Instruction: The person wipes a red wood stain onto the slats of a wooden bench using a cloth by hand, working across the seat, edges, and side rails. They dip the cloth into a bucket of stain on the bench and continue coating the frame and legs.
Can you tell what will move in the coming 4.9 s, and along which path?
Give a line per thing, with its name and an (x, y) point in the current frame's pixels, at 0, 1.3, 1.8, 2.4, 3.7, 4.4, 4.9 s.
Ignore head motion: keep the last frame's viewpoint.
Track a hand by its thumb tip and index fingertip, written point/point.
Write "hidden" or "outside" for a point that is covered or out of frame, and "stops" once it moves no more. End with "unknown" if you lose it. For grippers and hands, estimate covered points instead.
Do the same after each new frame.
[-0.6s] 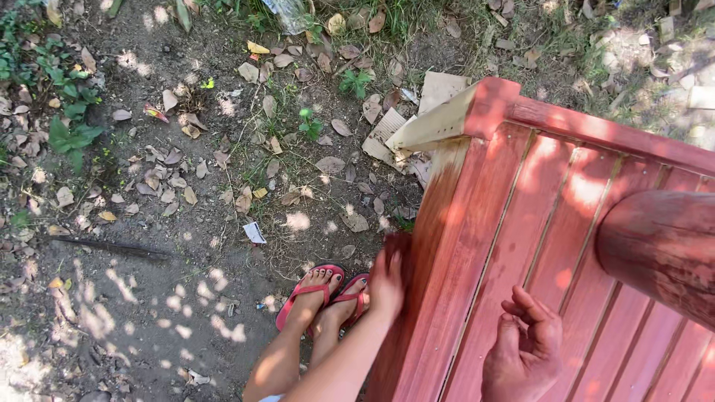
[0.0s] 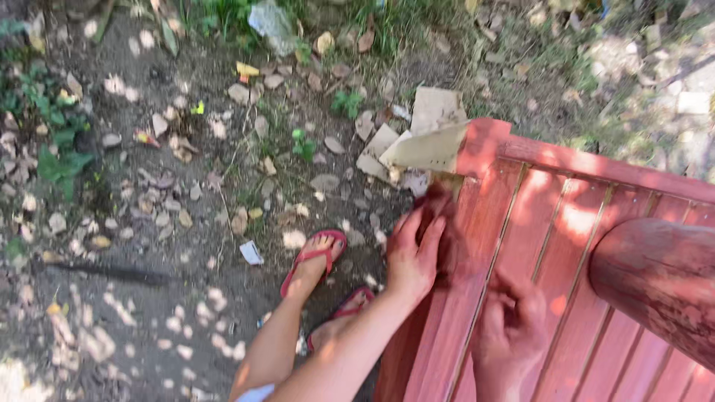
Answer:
red-stained cloth: (444, 221) (443, 193) (446, 191) (441, 200) (436, 238) (403, 241) (447, 201)
left hand: (438, 225)/(428, 209) (446, 199)/(439, 187) (447, 205)/(439, 191) (433, 201)/(428, 185) (441, 233)/(425, 237) (403, 251)/(397, 240) (449, 215)/(442, 195)
right hand: (494, 296)/(501, 274) (493, 111)/(489, 81) (484, 114)/(484, 82) (483, 120)/(485, 90) (485, 117)/(481, 103) (485, 112)/(480, 101) (491, 112)/(485, 102)

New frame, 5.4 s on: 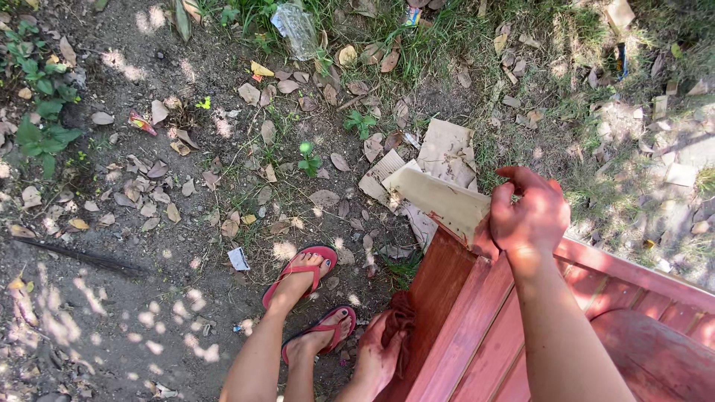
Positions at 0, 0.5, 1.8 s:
red-stained cloth: (400, 322) (408, 277) (426, 242)
left hand: (403, 328)/(398, 307) (408, 291)/(401, 275) (425, 257)/(418, 245)

